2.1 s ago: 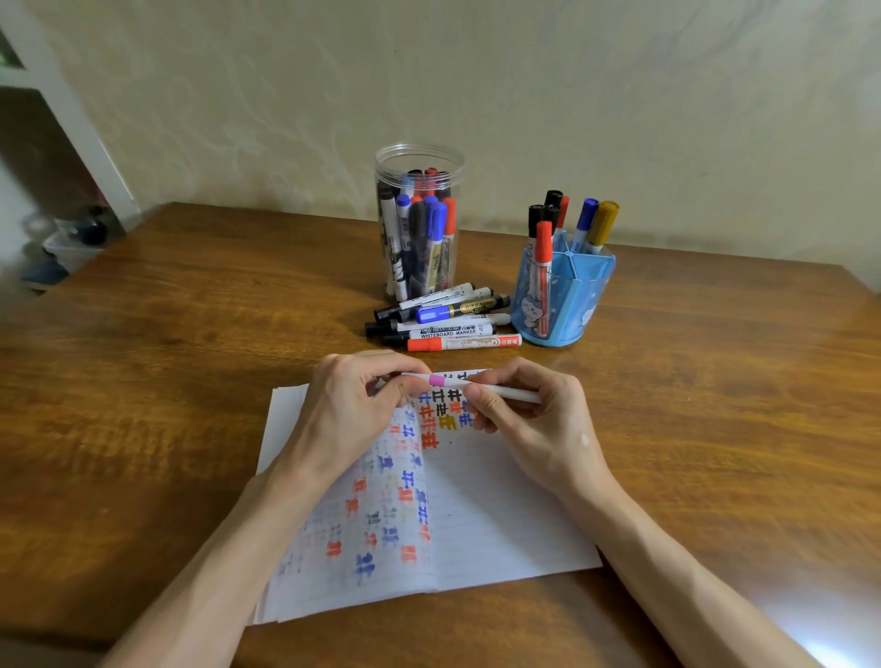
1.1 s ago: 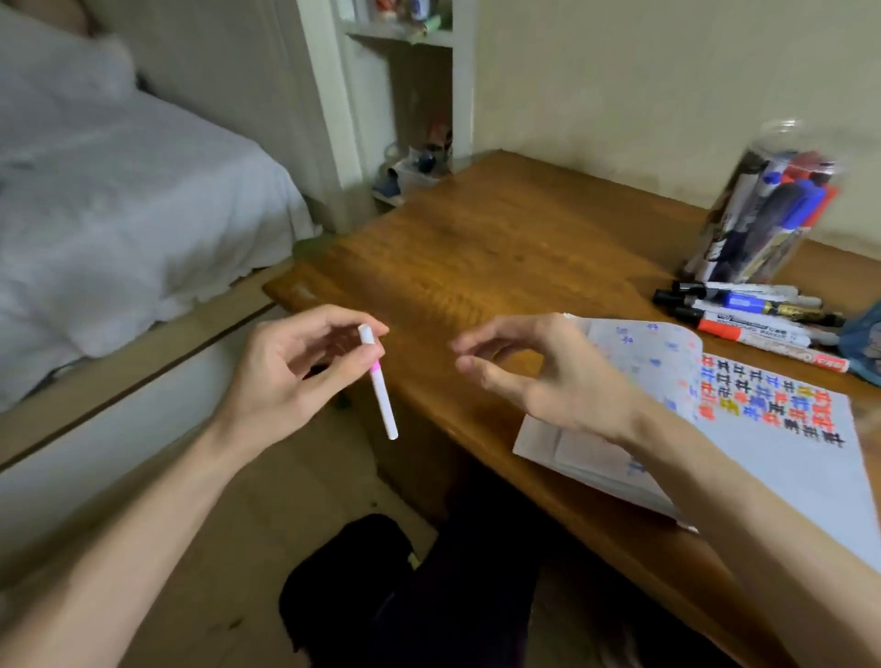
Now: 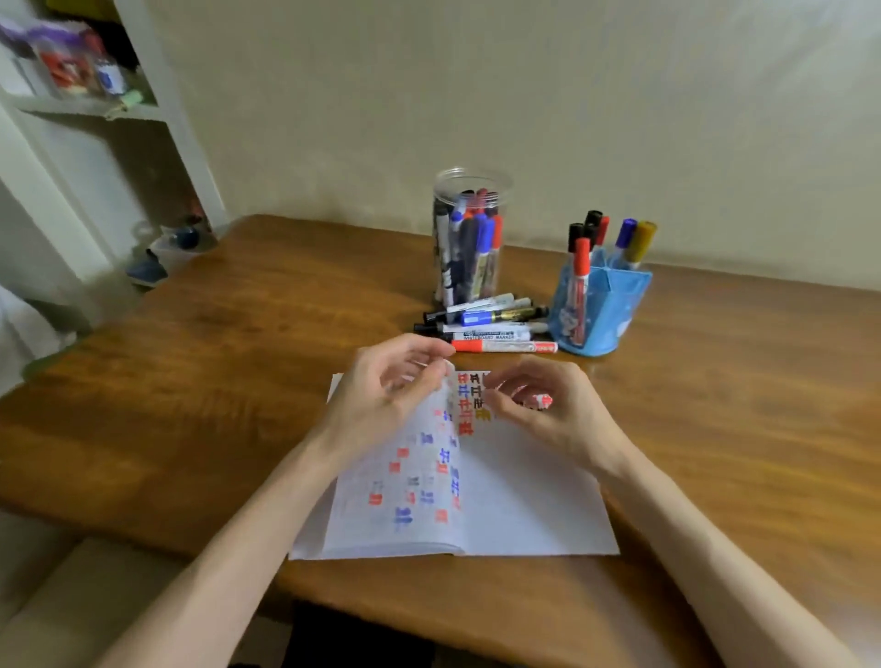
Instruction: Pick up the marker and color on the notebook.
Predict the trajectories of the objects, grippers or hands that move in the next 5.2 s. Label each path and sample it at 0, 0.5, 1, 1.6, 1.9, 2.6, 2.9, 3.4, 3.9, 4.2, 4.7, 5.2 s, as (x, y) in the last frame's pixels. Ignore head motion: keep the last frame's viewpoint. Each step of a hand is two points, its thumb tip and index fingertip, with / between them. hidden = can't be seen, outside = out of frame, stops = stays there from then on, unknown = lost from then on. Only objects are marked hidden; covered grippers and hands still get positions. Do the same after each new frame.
white marker with red cap: (504, 346) (499, 345) (543, 349) (550, 354) (619, 330) (542, 380) (538, 385) (539, 384) (542, 384) (535, 391) (543, 384) (562, 368)
left hand: (452, 360)/(459, 348) (475, 349)/(464, 326) (490, 353)/(485, 344) (500, 367)/(505, 381) (455, 348)/(461, 371) (462, 390)/(465, 374) (463, 392)/(465, 374) (463, 392)/(465, 373) (462, 392)/(464, 374) (463, 391)/(463, 374) (464, 390)/(463, 373) (469, 399)/(478, 366)
right hand: (488, 395)/(488, 386) (511, 377)/(515, 366) (523, 350)/(520, 354) (525, 350)/(516, 369) (580, 330)/(567, 352) (499, 390)/(502, 398) (493, 392)/(497, 401) (494, 392)/(498, 404) (497, 393)/(502, 405) (491, 397)/(495, 411) (498, 394)/(503, 406) (521, 366)/(524, 372)

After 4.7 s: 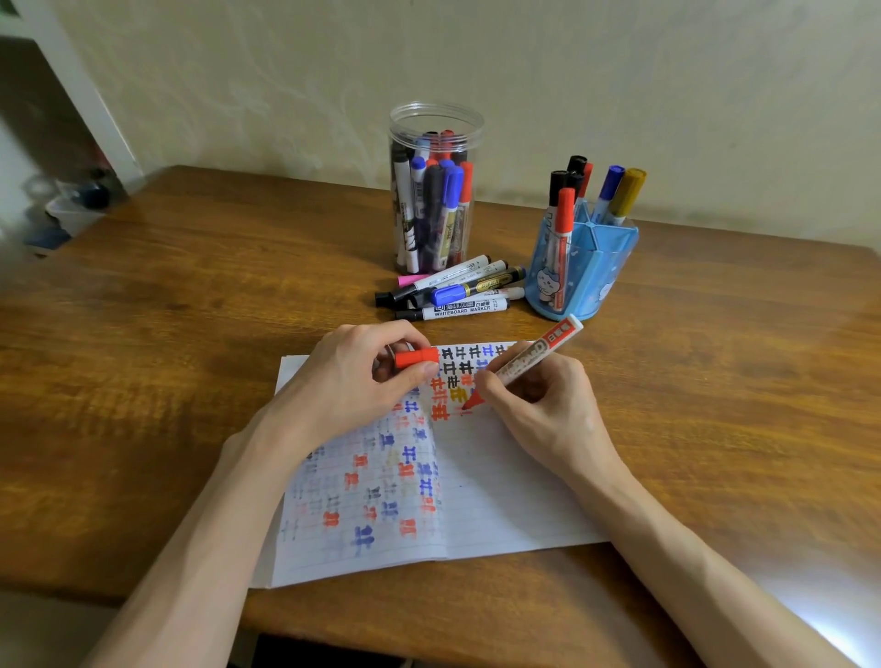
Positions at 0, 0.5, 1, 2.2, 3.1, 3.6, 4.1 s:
white marker with red cap: (526, 358) (548, 340) (497, 352) (429, 330) outside hidden hidden
left hand: (437, 369)/(435, 349) (445, 382)/(452, 341) (445, 372)/(457, 345) (426, 335)/(425, 326) outside (174, 489)/(186, 467) (434, 329)/(437, 310)
right hand: (476, 373)/(483, 387) (502, 340)/(506, 346) (488, 343)/(474, 343) (451, 380)/(452, 363) (19, 537)/outside (321, 398)/(301, 394) (496, 349)/(489, 338)

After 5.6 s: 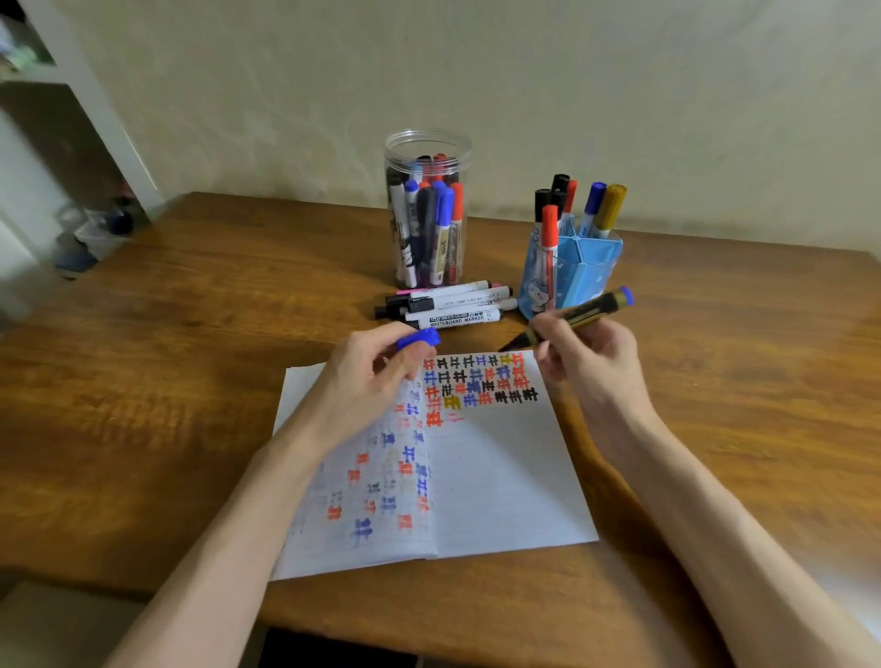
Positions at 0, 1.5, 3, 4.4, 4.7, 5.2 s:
black and gold marker with blue cap: (571, 318) (517, 374) (517, 378) (482, 372) (483, 362) (519, 243)
left hand: (427, 342)/(434, 352) (430, 357)/(430, 354) (430, 361)/(439, 343) (421, 362)/(437, 349) (434, 353)/(442, 344) (480, 221)/(486, 208)
right hand: (544, 318)/(538, 337) (471, 381)/(485, 393) (470, 385)/(484, 398) (482, 373)/(473, 360) (489, 365)/(481, 351) (578, 304)/(626, 255)

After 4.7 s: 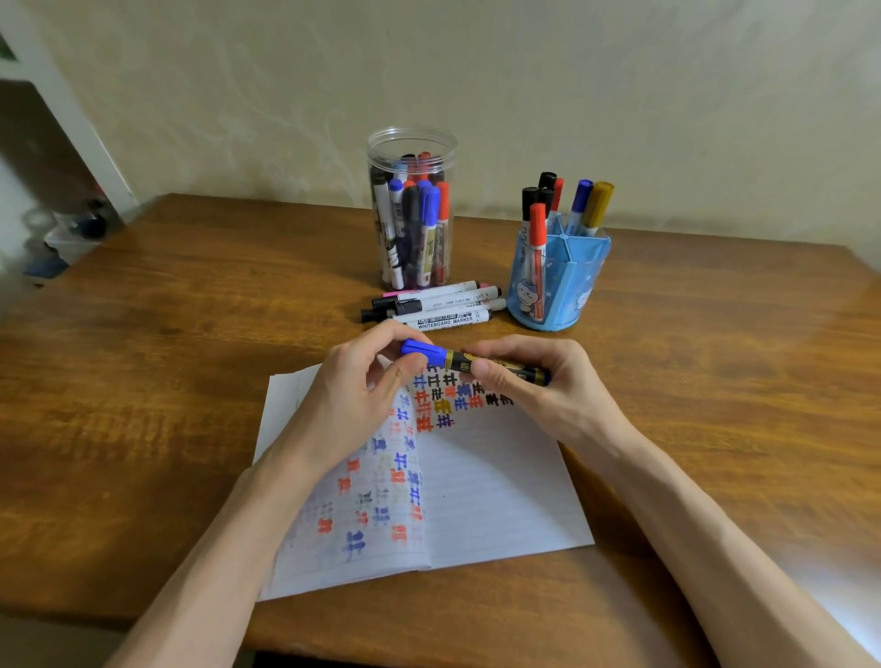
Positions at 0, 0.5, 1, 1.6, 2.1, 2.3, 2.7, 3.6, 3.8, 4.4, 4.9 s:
black and gold marker with blue cap: (474, 364) (507, 242) (546, 221) (545, 255) stops
white whiteboard marker with black cap: (438, 321) (438, 321) (438, 321) (438, 321) (427, 328) (434, 314) (514, 340) (547, 338) (540, 340) (517, 351) (513, 353)
left hand: (424, 356)/(432, 347) (468, 220)/(473, 207) (525, 181)/(531, 151) (452, 293)/(446, 274) (401, 333)/(393, 318) (395, 308)/(393, 302) (473, 369)/(478, 350) (437, 373)/(400, 339) (425, 374)/(401, 333) (411, 351)/(402, 309) (416, 346)/(433, 313)
right hand: (480, 367)/(471, 353) (569, 303)/(614, 253) (558, 316)/(594, 265) (546, 326)/(568, 280) (521, 338)/(528, 305) (514, 336)/(515, 327) (494, 336)/(487, 356) (517, 335)/(516, 367) (509, 336)/(508, 364) (477, 352)/(473, 368) (463, 364)/(461, 372)

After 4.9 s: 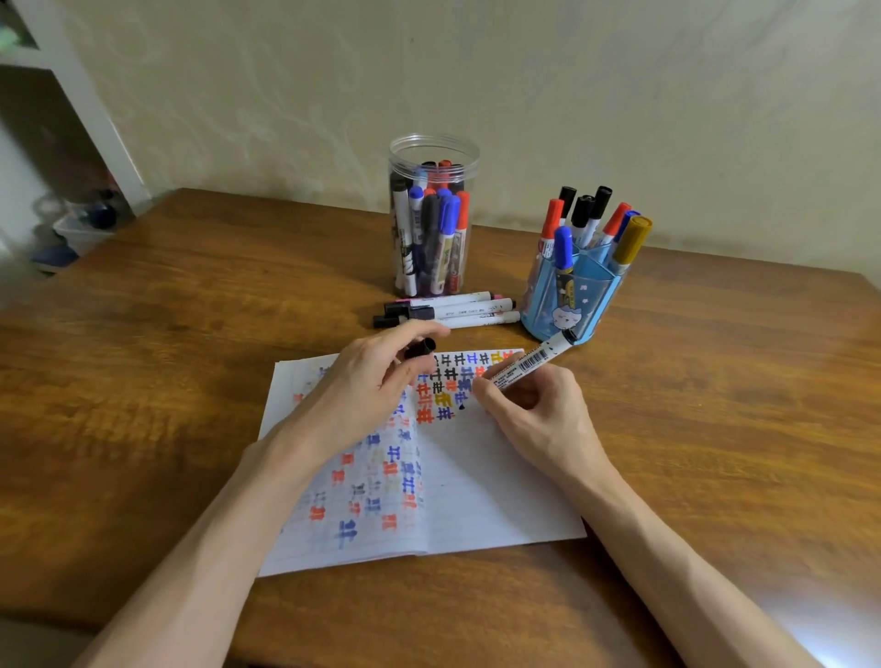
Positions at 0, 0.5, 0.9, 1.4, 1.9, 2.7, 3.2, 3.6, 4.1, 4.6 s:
white whiteboard marker with black cap: (524, 366) (524, 368) (525, 367) (521, 373) (525, 369) (547, 356) (521, 359) (506, 362) (491, 373) (492, 378)
left hand: (431, 357)/(450, 324) (437, 367)/(436, 343) (436, 361)/(440, 339) (428, 351)/(440, 334) (431, 357)/(442, 336) (443, 375)/(447, 349) (449, 384)/(453, 357) (448, 380)/(456, 352) (433, 373)/(449, 347) (431, 364)/(450, 348)
right hand: (478, 377)/(476, 385) (477, 382)/(483, 394) (478, 387)/(485, 397) (475, 390)/(476, 403) (476, 387)/(475, 395) (499, 363)/(504, 363) (487, 364)/(491, 362) (502, 355)/(496, 362) (497, 381)/(493, 369) (497, 378)/(494, 375)

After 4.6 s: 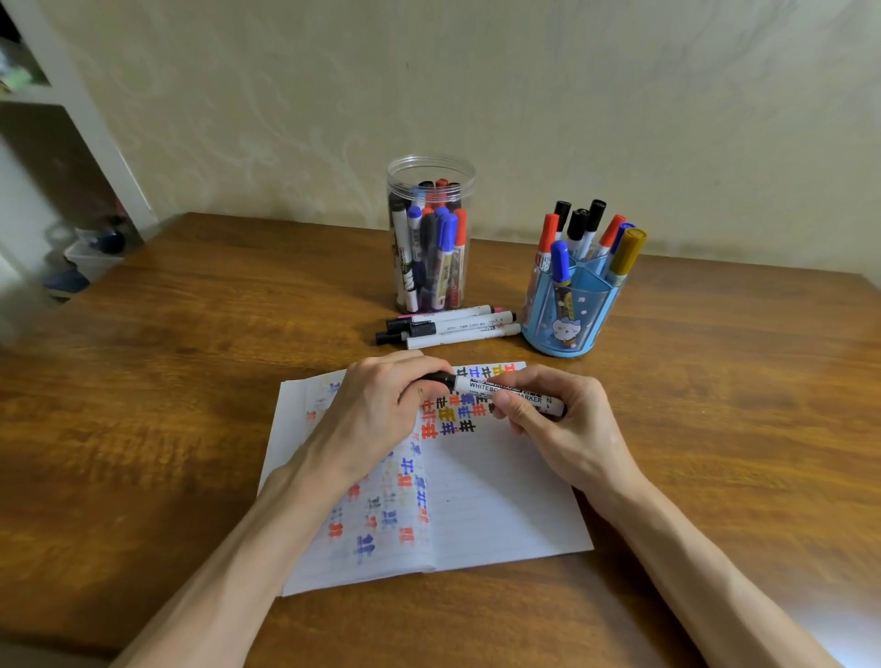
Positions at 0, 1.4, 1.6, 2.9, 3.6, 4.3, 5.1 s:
white whiteboard marker with black cap: (494, 393) (585, 247) (580, 280) (573, 287) stops
white marker with black cap and black end: (463, 322) hidden hidden (435, 311) (526, 364) (540, 373) (540, 377)
left hand: (434, 379)/(452, 363) (577, 219)/(573, 186) (575, 261)/(580, 225) (393, 317)/(387, 306) (471, 380)/(485, 366) (439, 380)/(448, 362) (444, 390)/(449, 366)
right hand: (499, 392)/(496, 389) (574, 342)/(626, 286) (575, 346)/(624, 286) (523, 367)/(524, 353) (510, 361)/(501, 392) (501, 379)/(506, 392) (498, 388)/(501, 397)

